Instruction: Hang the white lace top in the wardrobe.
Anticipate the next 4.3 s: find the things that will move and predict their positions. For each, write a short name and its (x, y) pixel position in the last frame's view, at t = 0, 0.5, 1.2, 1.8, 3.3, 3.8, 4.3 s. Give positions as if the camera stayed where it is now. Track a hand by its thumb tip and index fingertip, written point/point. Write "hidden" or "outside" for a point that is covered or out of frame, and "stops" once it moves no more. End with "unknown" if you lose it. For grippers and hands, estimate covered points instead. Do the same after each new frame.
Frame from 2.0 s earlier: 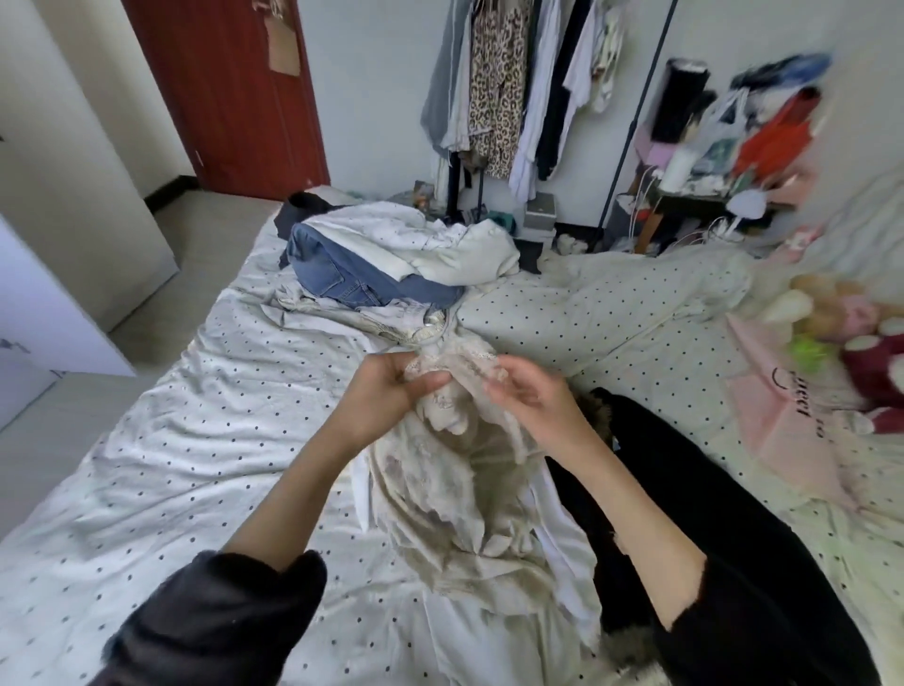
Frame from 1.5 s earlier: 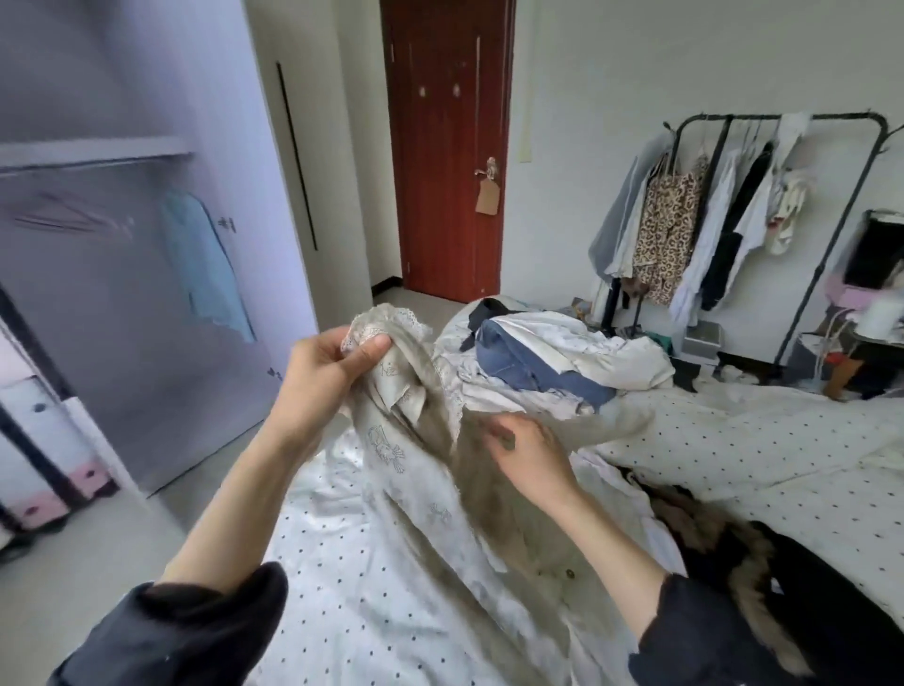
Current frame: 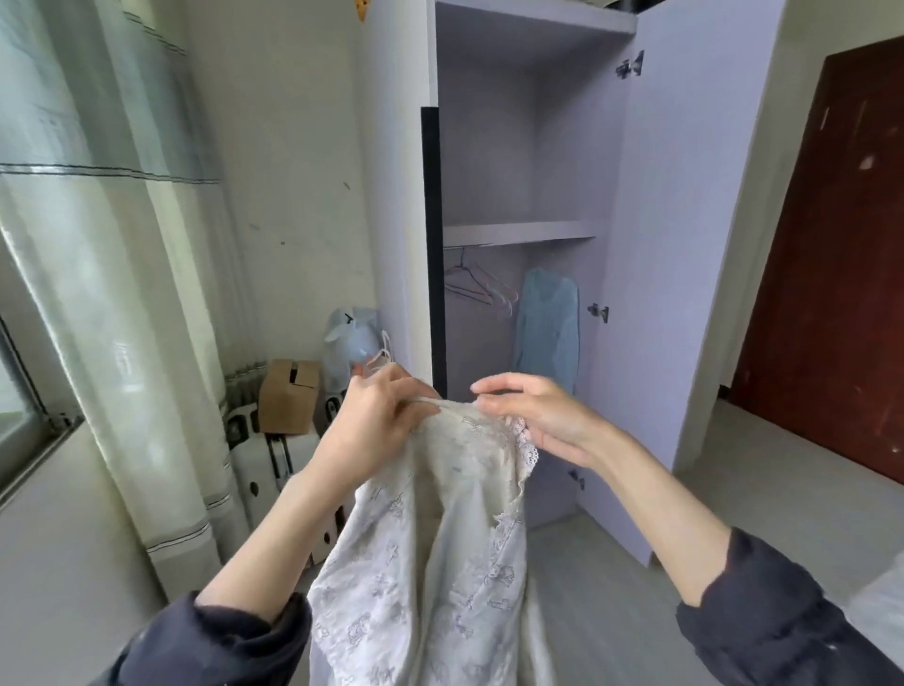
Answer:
white lace top: (431, 545) (437, 441) (491, 398) (567, 374) (529, 314) (527, 320) (536, 320)
left hand: (430, 403)/(439, 399) (459, 330)/(458, 333) (479, 320)/(477, 328) (570, 328)/(575, 321) (535, 266)/(534, 267) (511, 295)/(511, 290) (492, 286)/(489, 286)
right hand: (477, 408)/(468, 393) (454, 391)/(466, 414) (539, 332)/(537, 338) (578, 314)/(575, 326) (546, 291)/(550, 283) (542, 278)/(538, 281) (543, 274)/(545, 277)

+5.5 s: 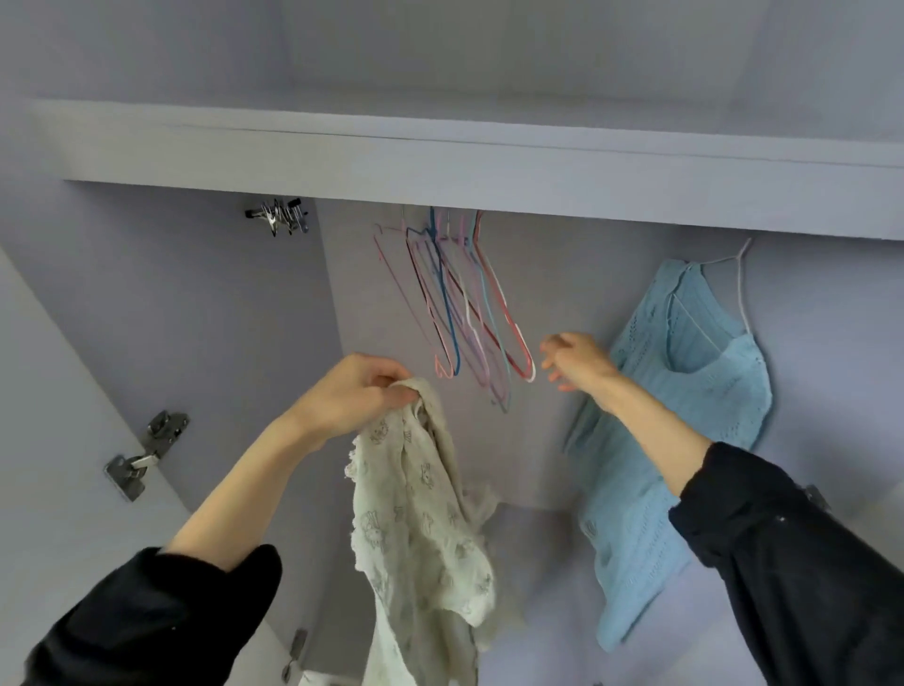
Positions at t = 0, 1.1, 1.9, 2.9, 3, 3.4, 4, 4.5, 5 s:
white lace top: (421, 530) (410, 497) (400, 679) (328, 555) (334, 566) (396, 620) (391, 601) (320, 601) (305, 559)
white wire hanger: (508, 308) (585, 343) (617, 581) (455, 548) (431, 544) (478, 541) (477, 534) (433, 530) (343, 441)
left hand: (414, 388)/(421, 397) (407, 378)/(412, 386) (388, 461)/(393, 474) (364, 397)/(379, 408) (362, 382)/(376, 396) (423, 460)/(421, 434) (396, 435)/(420, 434) (334, 412)/(364, 408) (236, 385)/(247, 372)
right hand: (544, 345)/(534, 354) (597, 354)/(583, 342) (614, 520)/(603, 534) (433, 490)/(418, 509) (426, 504)/(422, 523) (476, 456)/(461, 508) (490, 501)/(462, 482) (445, 469)/(427, 468) (540, 421)/(551, 412)

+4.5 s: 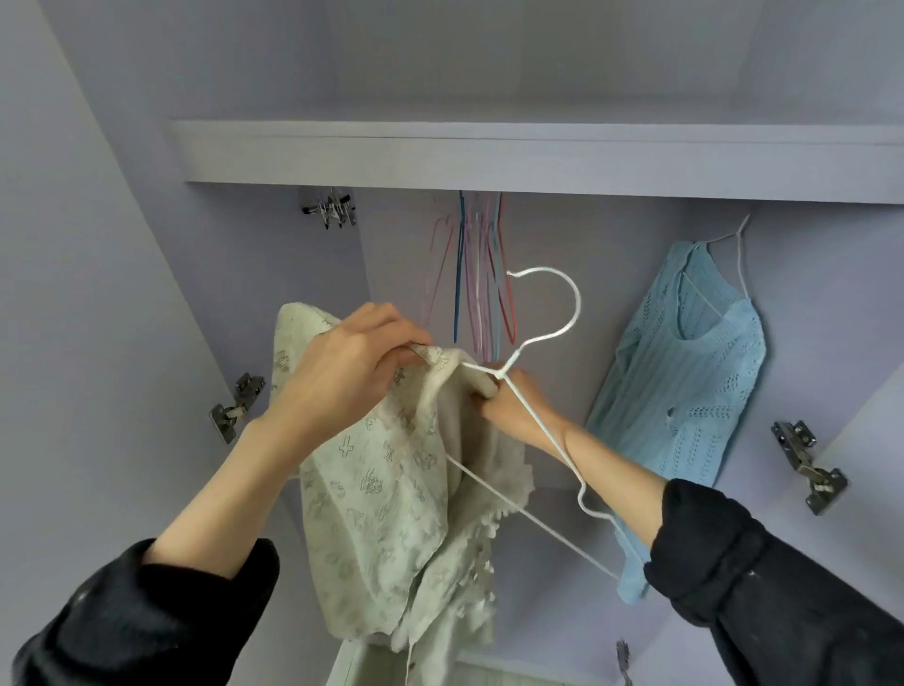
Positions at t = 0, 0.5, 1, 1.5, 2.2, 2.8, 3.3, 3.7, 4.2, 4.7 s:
white lace top: (395, 488) (379, 464) (416, 483) (469, 474) (505, 502) (506, 505) (528, 500) (573, 530) (650, 547) (669, 510)
white wire hanger: (483, 421) (409, 364) (438, 365) (483, 347) (537, 376) (567, 403) (552, 384) (609, 430) (706, 446) (698, 398)
left hand: (407, 341)/(428, 339) (334, 323)/(340, 316) (375, 341)/(375, 336) (408, 331)/(414, 326) (435, 350)/(425, 300) (363, 360)/(372, 361) (455, 366)/(466, 352) (500, 396)/(511, 398) (557, 398)/(572, 402) (569, 374)/(574, 371)
right hand: (483, 403)/(469, 402) (559, 368)/(568, 362) (558, 350)/(554, 326) (506, 322)/(499, 295) (538, 336)/(537, 352) (582, 359)/(579, 378) (550, 338)/(555, 360) (589, 388)/(607, 410) (682, 408)/(655, 397) (719, 415)/(697, 400)

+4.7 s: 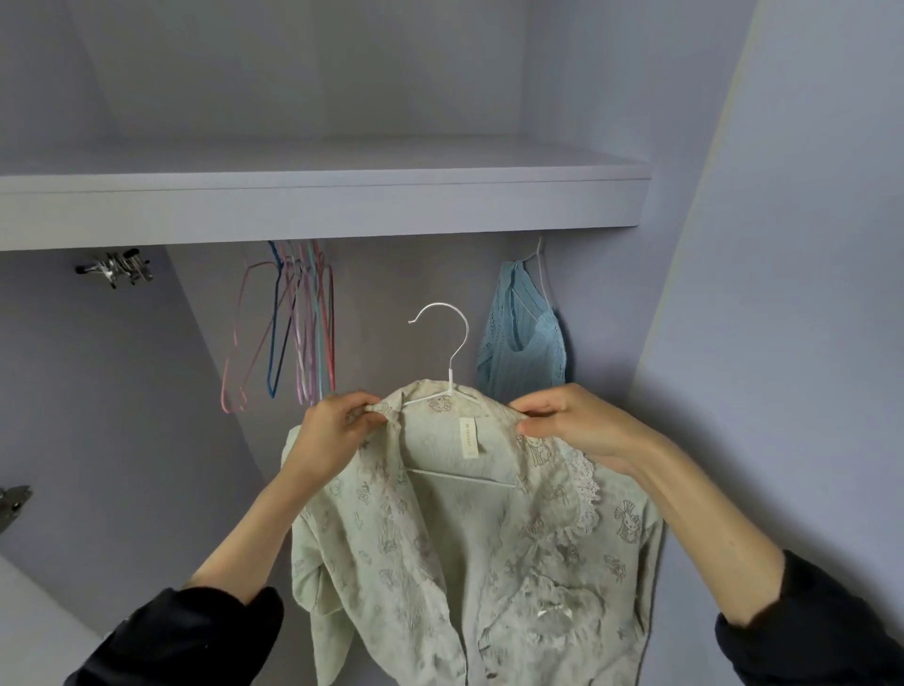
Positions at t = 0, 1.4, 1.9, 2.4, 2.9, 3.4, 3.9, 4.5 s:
white lace top: (473, 537) (481, 434) (484, 421) (491, 369) (495, 372) (496, 386) (501, 432) hidden
white wire hanger: (452, 431) (464, 356) (490, 331) (493, 264) (501, 260) (499, 263) (506, 283) hidden
left hand: (381, 414)/(387, 410) (363, 258)/(411, 200) (360, 258)/(410, 200) (356, 258)/(410, 198) (353, 267)/(407, 200) (364, 296)/(402, 215) (206, 557)/(234, 484) unknown
right hand: (510, 430)/(489, 420) (481, 327)/(469, 334) (513, 299)/(494, 297) (522, 241)/(512, 242) (511, 256)/(511, 250) (499, 300)/(507, 255) (337, 483)/(332, 432) unknown

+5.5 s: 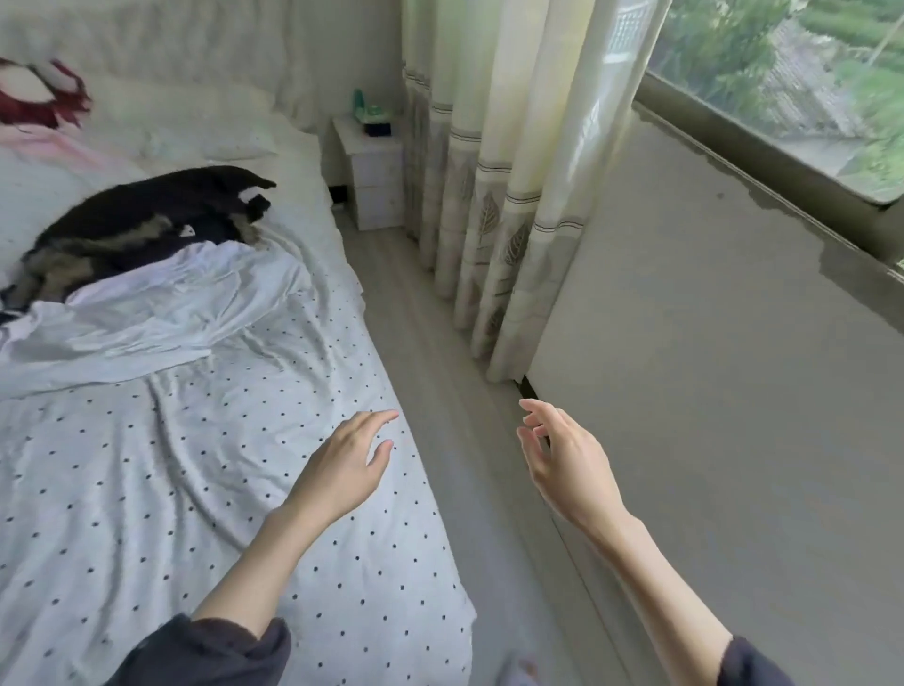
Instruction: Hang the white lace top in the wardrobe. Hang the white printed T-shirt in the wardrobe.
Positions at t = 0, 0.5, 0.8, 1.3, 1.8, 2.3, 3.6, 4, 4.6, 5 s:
white printed T-shirt: (148, 328) (148, 328) (148, 328) (148, 328) (148, 328) (186, 309) (243, 264) (255, 286) (263, 246) (204, 192)
left hand: (386, 436)/(396, 408) (451, 352)/(448, 334) (371, 285)/(361, 270) (253, 251)/(241, 249) (237, 299)/(217, 291) (250, 293)/(250, 297) (292, 254)/(297, 256) (276, 310)/(257, 314) (191, 203)/(189, 203) (92, 37)/(110, 25)
right hand: (522, 426)/(520, 398) (541, 290)/(527, 277) (444, 235)/(431, 227) (306, 190)/(293, 190) (242, 241)/(250, 245) (250, 241)/(261, 233) (228, 281)/(205, 285) (254, 276)/(260, 278) (226, 198)/(195, 203) (109, 48)/(108, 48)

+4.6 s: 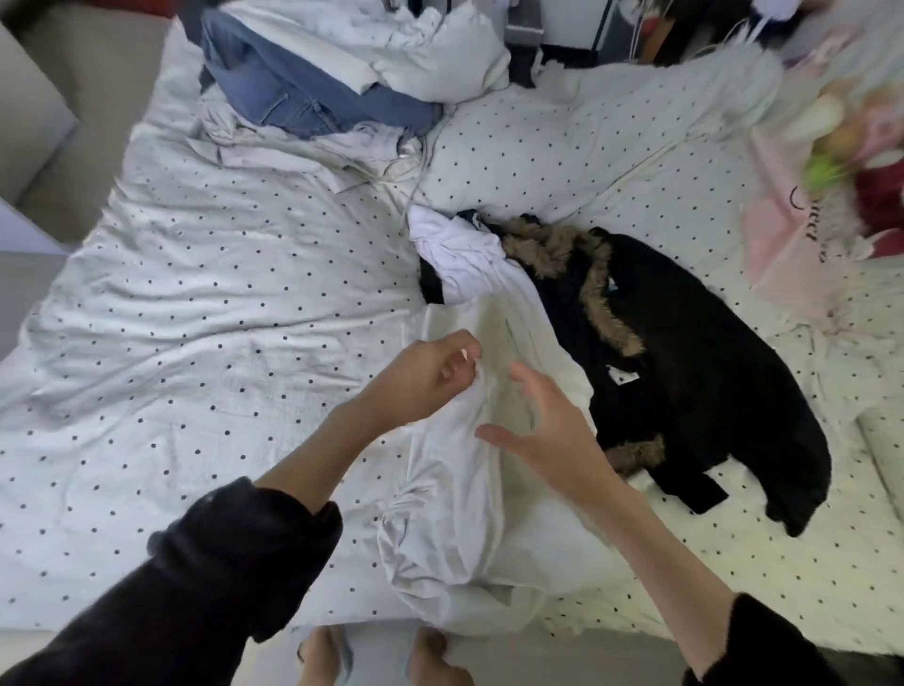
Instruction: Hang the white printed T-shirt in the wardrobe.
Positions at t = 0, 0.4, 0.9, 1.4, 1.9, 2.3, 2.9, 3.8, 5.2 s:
white printed T-shirt: (480, 474) (392, 393) outside hidden outside outside outside outside outside
left hand: (467, 363)/(473, 361) outside unknown
right hand: (472, 422)/(498, 372) (181, 89)/(153, 81) unknown

